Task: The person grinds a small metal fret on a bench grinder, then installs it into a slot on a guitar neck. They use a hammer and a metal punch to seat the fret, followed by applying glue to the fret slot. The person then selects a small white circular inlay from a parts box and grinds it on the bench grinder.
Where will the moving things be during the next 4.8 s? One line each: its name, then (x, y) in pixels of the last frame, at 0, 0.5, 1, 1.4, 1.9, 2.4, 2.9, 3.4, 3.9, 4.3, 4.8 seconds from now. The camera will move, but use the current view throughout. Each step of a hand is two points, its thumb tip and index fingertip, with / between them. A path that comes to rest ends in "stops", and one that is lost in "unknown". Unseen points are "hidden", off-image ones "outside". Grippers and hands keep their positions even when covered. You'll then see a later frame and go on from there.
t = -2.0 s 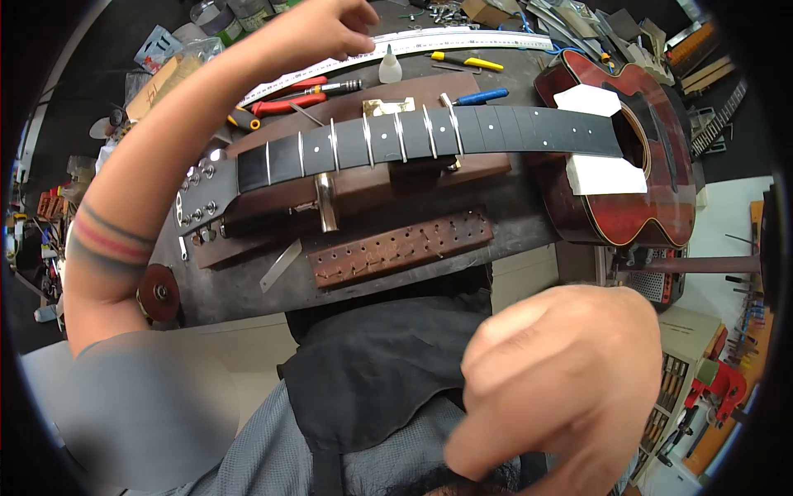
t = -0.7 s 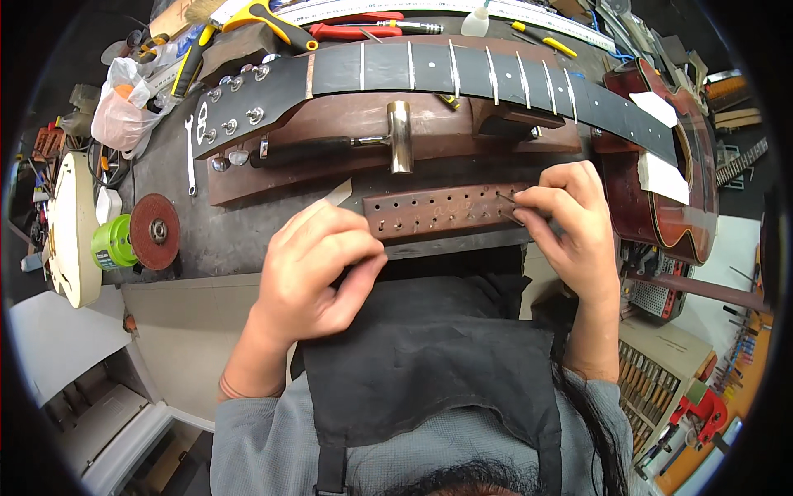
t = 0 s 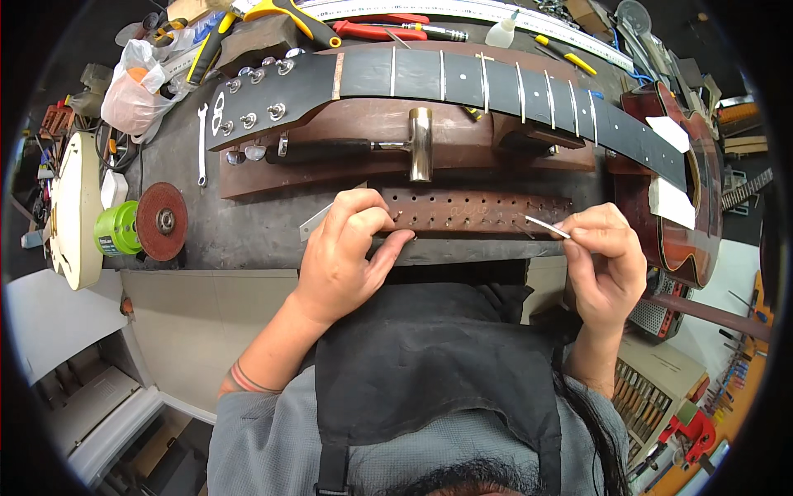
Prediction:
small metal fret wire: (548, 227) (461, 252) (429, 244) (436, 243) hidden hidden hidden hidden hidden hidden hidden
clear plastic drawer with a yellow case and tools: hidden hidden hidden hidden hidden (658, 427) (658, 427) (658, 427) (651, 424) (642, 437) (637, 433)
left hand: (404, 236)/(386, 220) (397, 248)/(387, 241) (428, 260)/(437, 261) (434, 269)/(435, 267) (426, 285)/(427, 278) (492, 333)/(495, 335) (514, 318)/(514, 320) (521, 301)/(519, 300) (533, 302)/(529, 301) stops
right hand: (559, 239)/(575, 236) (479, 272)/(500, 268) (442, 278)/(456, 268) (441, 272)/(450, 271) (432, 299)/(433, 288) (590, 357)/(571, 367) (621, 376)/(618, 375) (644, 401)/(644, 396) (631, 411)/(631, 408) (603, 428)/(604, 425) (600, 432)/(600, 429)

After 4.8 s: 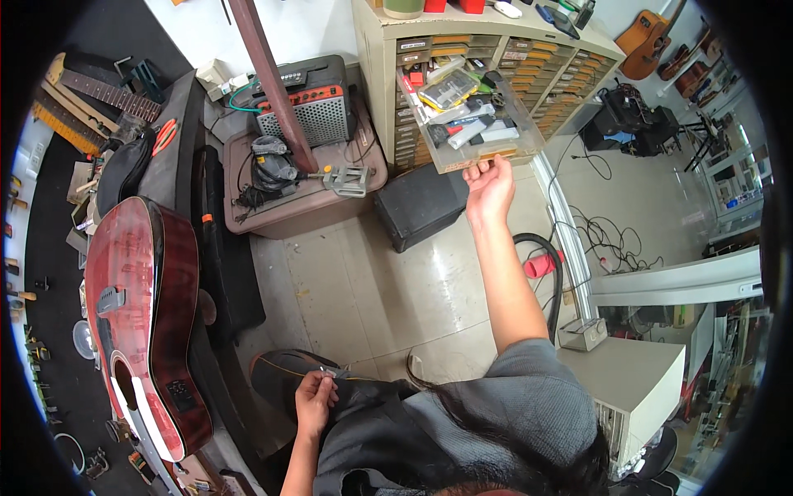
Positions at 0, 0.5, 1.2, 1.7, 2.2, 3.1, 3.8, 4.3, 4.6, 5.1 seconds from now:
clear plastic drawer with a yellow case and tools: (468, 112) (433, 67) (429, 67) (429, 67) (429, 67) hidden hidden hidden hidden hidden
clear plastic drawer of white polishing wheels and bits: (433, 82) (433, 82) (430, 81) (447, 100) (463, 114) (370, 341) (345, 401) (346, 398) (336, 404) (316, 417)
gray sandpaper piece: hidden hidden hidden (459, 80) (466, 88) (373, 295) (318, 421) (295, 412) (282, 412) (286, 404)
blue-handled small tool: hidden hidden hidden hidden hidden (352, 263) (287, 406) (300, 434) (295, 429) (290, 433)
small clear plastic bag: hidden hidden hidden hidden hidden (426, 330) (364, 420) (362, 408) (354, 409) (342, 423)
left hand: (329, 378)/(331, 377) (329, 375)/(332, 376) (329, 377)/(331, 378) (329, 377)/(331, 378) (331, 375)/(334, 377) (266, 420)/(287, 411) (280, 449)/(279, 430) (271, 447)/(274, 423) (272, 445)/(276, 421) (271, 443)/(276, 440)
right hand: (499, 153)/(493, 158) (439, 74)/(443, 66) (441, 76)/(437, 74) (476, 103)/(465, 106) (479, 119)/(474, 113) (493, 273)/(466, 269) (354, 366)/(353, 352) (337, 391)/(316, 392) (340, 407)/(318, 414) (348, 434)/(324, 437)

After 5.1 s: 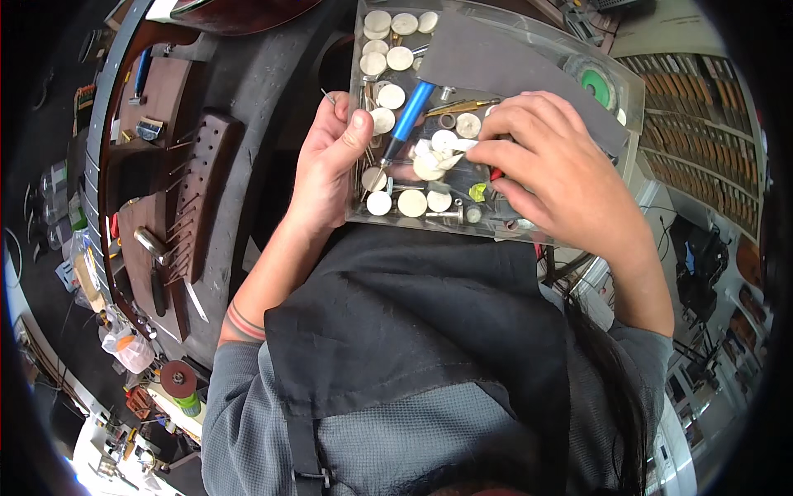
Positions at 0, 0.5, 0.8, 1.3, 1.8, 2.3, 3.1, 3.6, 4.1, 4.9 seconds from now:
clear plastic drawer of white polishing wheels and bits: (489, 126) (480, 120) (474, 121) (476, 121) (464, 119) (459, 121) (451, 122) (457, 125) (453, 127) (450, 126)
gray sandpaper piece: (508, 72) (497, 65) (492, 58) (486, 53) (466, 37) (463, 40) (459, 50) (479, 71) (471, 68) (466, 67)
blue-handled small tool: (410, 114) (408, 114) (407, 115) (413, 117) (418, 142) (424, 145) (444, 162) hidden hidden hidden
small light-blue grinding wheel bit: hidden hidden (385, 186) (386, 188) (384, 192) (384, 194) (406, 195) (410, 192) (415, 190) (417, 179)
left hand: (368, 104)/(361, 112) (359, 104)/(372, 103) (362, 106)/(353, 114) (369, 110)/(355, 118) (366, 115)/(350, 123) (364, 119)/(351, 123) (351, 111)/(359, 116) (358, 114)/(349, 118) (355, 113)/(346, 120) (348, 110)/(342, 119)
right hand: (507, 181)/(487, 155) (499, 179)/(484, 148) (510, 184)/(506, 143) (495, 146)/(458, 106) (465, 128)/(423, 99) (463, 135)/(437, 111) (491, 149)/(472, 137) (427, 191)/(384, 177) (451, 177)/(425, 159) (440, 188)/(425, 171)

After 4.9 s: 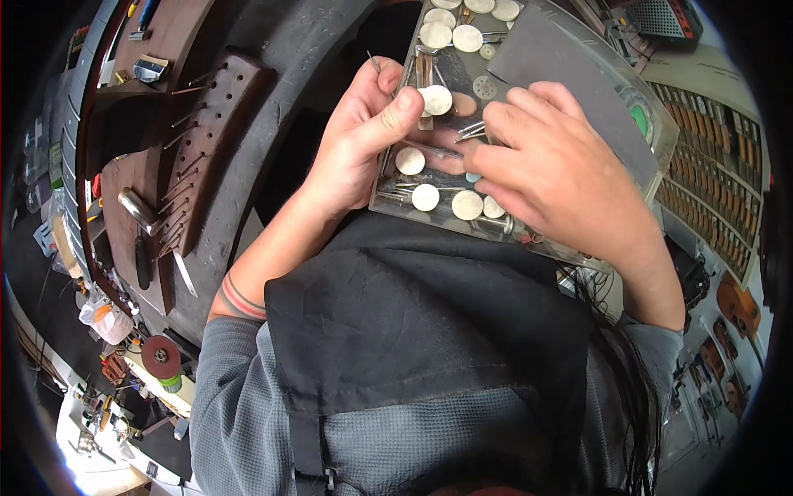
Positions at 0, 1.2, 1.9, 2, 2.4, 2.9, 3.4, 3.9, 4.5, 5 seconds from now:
clear plastic drawer of white polishing wheels and bits: (520, 126) (524, 128) (524, 125) (525, 126) (521, 112) (519, 108) (522, 112) (521, 116) (526, 113) (530, 117)
gray sandpaper piece: (564, 77) (557, 68) (579, 79) (576, 76) (570, 68) (560, 57) (549, 47) (555, 85) (552, 86) (529, 164)
blue-handled small tool: hidden (502, 130) (515, 126) (518, 126) (508, 130) (519, 135) (530, 140) (540, 145) (542, 143) (570, 127)
small light-blue grinding wheel bit: (473, 175) (508, 151) (450, 162) (450, 163) (447, 158) (439, 182) stops
left hand: (414, 81)/(394, 88) (415, 81)/(399, 89) (418, 93)/(396, 91) (421, 94)/(400, 93) (426, 94)/(395, 93) (425, 97)/(399, 90) (426, 98)/(397, 94) (422, 100)/(393, 96) (419, 98)/(394, 91) (414, 95)/(391, 90)
right hand: (493, 187)/(484, 167) (530, 157)/(531, 145) (498, 134)/(478, 114) (508, 47)/(482, 16) (508, 67)/(482, 29) (515, 97)/(481, 63) (500, 141)/(458, 111) (606, 79)/(580, 42) (602, 86)/(591, 67) (594, 136)/(571, 113)

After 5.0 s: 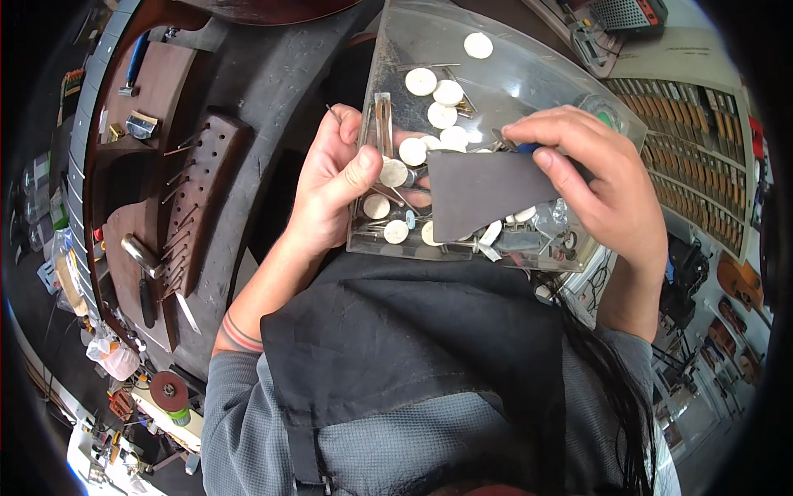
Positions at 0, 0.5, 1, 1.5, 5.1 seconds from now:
small metal fret wire: (332, 113) (333, 115) (389, 83) (416, 91) hidden
clear plastic drawer of white polishing wheels and bits: (486, 144) (492, 143) (534, 150) (666, 152) hidden
gray sandpaper piece: (489, 188) (508, 186) (533, 174) (670, 149) hidden
blue-handled small tool: (525, 148) (537, 140) (554, 143) (679, 163) hidden
small clear plastic bag: (551, 218) (558, 217) (567, 214) hidden hidden
left hand: (375, 140)/(357, 135) (375, 142)/(358, 136) (416, 105)/(407, 105) (428, 103)/(432, 113) outside
right hand: (550, 151)/(525, 134) (660, 133)/(663, 106) (631, 188)/(601, 170) (672, 227)/(666, 204) (288, 284)/(275, 251)

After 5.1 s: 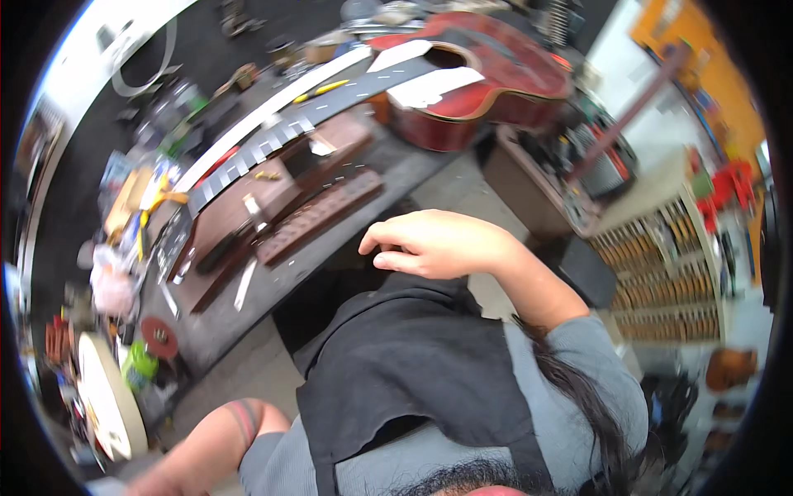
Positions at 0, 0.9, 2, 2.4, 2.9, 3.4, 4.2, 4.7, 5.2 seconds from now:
small metal fret wire: hidden (254, 354) (197, 362) (192, 357) stops
right hand: (378, 265)/(371, 253) (251, 342)/(249, 337) (198, 351)/(205, 352) (195, 349)/(202, 349) (197, 352)/(204, 355) (192, 350)/(197, 353) stops

